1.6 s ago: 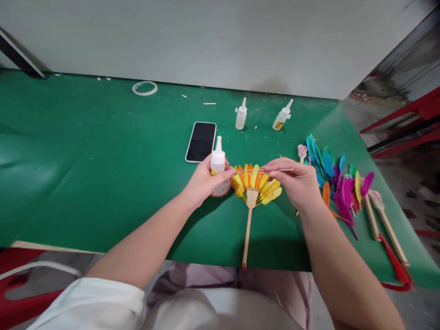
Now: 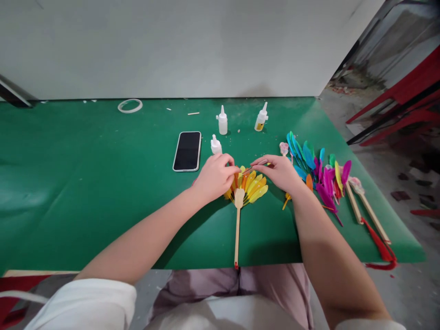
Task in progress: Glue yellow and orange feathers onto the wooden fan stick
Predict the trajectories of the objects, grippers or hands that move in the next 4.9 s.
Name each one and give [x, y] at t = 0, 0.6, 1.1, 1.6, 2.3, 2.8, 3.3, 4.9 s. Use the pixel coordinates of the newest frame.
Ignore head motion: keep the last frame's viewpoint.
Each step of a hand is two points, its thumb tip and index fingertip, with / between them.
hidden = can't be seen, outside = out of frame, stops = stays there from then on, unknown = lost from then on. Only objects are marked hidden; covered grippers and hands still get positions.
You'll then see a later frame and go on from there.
left hand: [231, 170]/[239, 170] [234, 172]/[239, 176] [235, 172]/[240, 176] [234, 173]/[240, 176] [232, 172]/[239, 178] [230, 169]/[232, 167] [239, 181]/[234, 178] [198, 153]/[207, 162]
right hand: [253, 166]/[251, 168] [253, 166]/[250, 168] [252, 167]/[251, 168] [260, 161]/[258, 163] stops

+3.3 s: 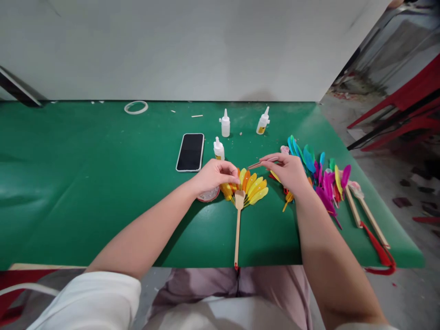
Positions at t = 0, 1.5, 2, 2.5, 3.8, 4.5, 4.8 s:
pink tweezers: [263, 163] hidden hidden outside outside outside outside
left hand: [241, 182]/[235, 179] [202, 154]/[210, 163] [173, 169]/[186, 172] [190, 166]/[183, 170] [225, 255]/[267, 294] [220, 269]/[277, 316] [220, 273]/[269, 325]

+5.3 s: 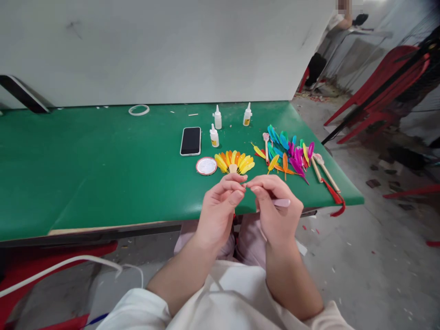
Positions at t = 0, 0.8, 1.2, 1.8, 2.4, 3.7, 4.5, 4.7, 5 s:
pink tweezers: [276, 202] [282, 199] [287, 187] [287, 191] [280, 200] [274, 200] stops
left hand: [244, 191]/[242, 191] [244, 194]/[242, 194] [241, 189]/[233, 192] [242, 185]/[240, 182] [248, 193]/[243, 190] [251, 199]/[251, 201] [249, 203]/[251, 205] stops
right hand: [253, 186]/[248, 189] [261, 183]/[260, 189] [267, 172]/[269, 170] [270, 175]/[267, 169] [261, 186]/[257, 194] [258, 201]/[253, 190] [251, 205]/[253, 192] stops

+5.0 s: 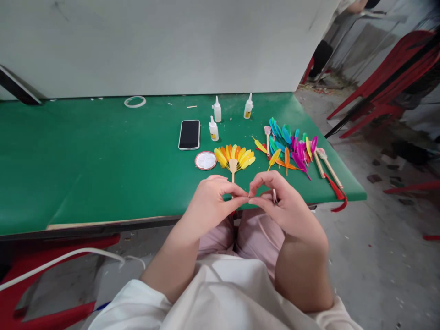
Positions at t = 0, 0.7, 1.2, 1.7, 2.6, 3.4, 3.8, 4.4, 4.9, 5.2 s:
pink tweezers: [274, 196] [275, 197] [276, 197] [274, 194] [273, 197] [275, 198] [275, 201] [270, 158] [268, 131] [268, 136]
left hand: [249, 199]/[249, 202] [248, 202]/[250, 204] [248, 202]/[252, 206] [249, 201]/[249, 203] [250, 206]/[250, 210] [249, 207]/[249, 210] [252, 210]/[251, 213] [193, 134]/[189, 121] [193, 136]/[188, 126] [193, 136]/[190, 130]
right hand: [252, 199]/[252, 188] [251, 202]/[253, 192] [251, 204]/[253, 195] [250, 202]/[253, 190] [250, 208]/[251, 197] [252, 206]/[255, 202] [252, 210]/[253, 208] [257, 155]/[258, 151] [254, 125]/[254, 123] [256, 129]/[257, 128]

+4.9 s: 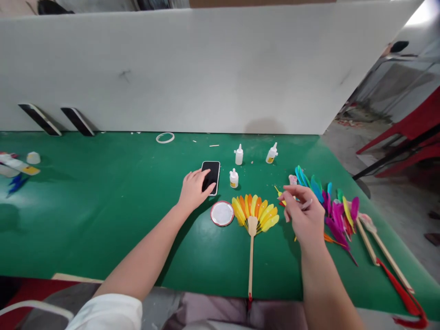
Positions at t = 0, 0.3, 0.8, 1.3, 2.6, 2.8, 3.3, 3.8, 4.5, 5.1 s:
white glue bottle with yellow label: [234, 179] [234, 179] [234, 179] [234, 179] [234, 179] [234, 179] [234, 179] [234, 179] [203, 189] [183, 201]
pink tweezers: [304, 205] [301, 205] [306, 205] [303, 202] [304, 201] [305, 201] [305, 199] [306, 200] [303, 198] [264, 196]
left hand: [214, 183]/[210, 171] [213, 180]/[210, 172] [209, 177]/[208, 171] [207, 176]/[206, 175] [237, 185]/[226, 156] [225, 173]/[216, 153] [223, 173]/[211, 148] [240, 188]/[233, 157] [201, 190]/[202, 187] [184, 188]/[188, 197]
right hand: [285, 194]/[285, 190] [285, 193]/[286, 189] [291, 191]/[291, 188] [289, 190]/[289, 188] [293, 190]/[291, 184] [294, 190]/[292, 184] [294, 191]/[292, 185] [297, 190]/[293, 186] [295, 189]/[286, 187] [255, 190]/[247, 195]

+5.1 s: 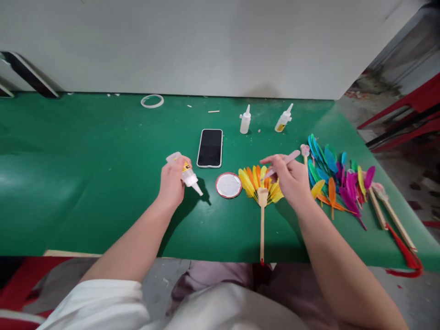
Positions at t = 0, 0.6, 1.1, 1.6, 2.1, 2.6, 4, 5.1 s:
white glue bottle with yellow label: [184, 171] [184, 174] [184, 175] [185, 175] [185, 175] [187, 175] [187, 175] [208, 193]
pink tweezers: [282, 164] [248, 180] [251, 177] [252, 177] [250, 179] [249, 179] [249, 178] [253, 173]
left hand: [184, 156]/[189, 168] [185, 168]/[192, 169] [185, 169]/[192, 170] [185, 169]/[192, 170] [186, 170]/[193, 170] [188, 169]/[194, 171] [192, 169]/[195, 171] [214, 183]/[226, 179]
right hand: [272, 156]/[259, 164] [239, 183]/[235, 180] [241, 179]/[238, 178] [243, 179]/[240, 179] [241, 181]/[241, 181] [241, 181]/[240, 182] [241, 180]/[240, 182] [241, 176]/[241, 175]

